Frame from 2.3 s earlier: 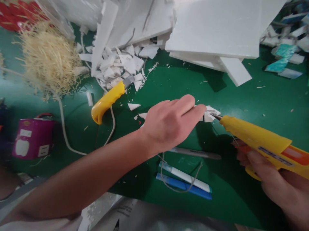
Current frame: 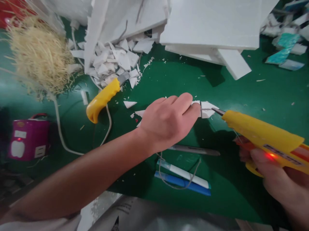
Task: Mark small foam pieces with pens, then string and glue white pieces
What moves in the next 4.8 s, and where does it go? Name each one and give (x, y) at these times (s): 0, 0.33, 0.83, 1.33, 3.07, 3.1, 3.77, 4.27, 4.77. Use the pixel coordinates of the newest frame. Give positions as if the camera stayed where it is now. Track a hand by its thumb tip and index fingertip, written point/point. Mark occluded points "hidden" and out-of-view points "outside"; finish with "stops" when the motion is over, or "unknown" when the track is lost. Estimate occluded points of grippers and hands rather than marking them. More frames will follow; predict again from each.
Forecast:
yellow hot glue gun: hidden (263, 139) (260, 138) (267, 138) (264, 139) (264, 139) (264, 138) (266, 140) (273, 144)
left hand: (189, 103)/(185, 113) (190, 104)/(185, 114) (188, 104)/(186, 113) (191, 104)/(186, 114) (197, 110)/(193, 115) (197, 110)/(192, 115) (197, 113)/(198, 107) (201, 123)/(196, 107) (208, 124)/(226, 99)

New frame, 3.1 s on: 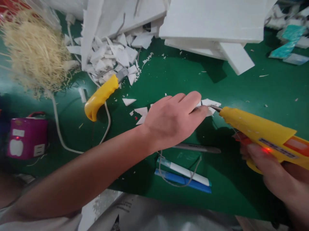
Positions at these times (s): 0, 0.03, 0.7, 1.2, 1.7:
yellow hot glue gun: (267, 135) (267, 136) (267, 134) (269, 136) (277, 140)
left hand: (198, 106)/(193, 111) (198, 106)/(193, 111) (197, 109)/(198, 103) (201, 120)/(197, 103) (208, 121)/(228, 94)
right hand: (246, 148)/(240, 139) (248, 150)/(241, 140) (244, 145)/(243, 136) (247, 148)/(240, 141) (250, 152)/(252, 146)

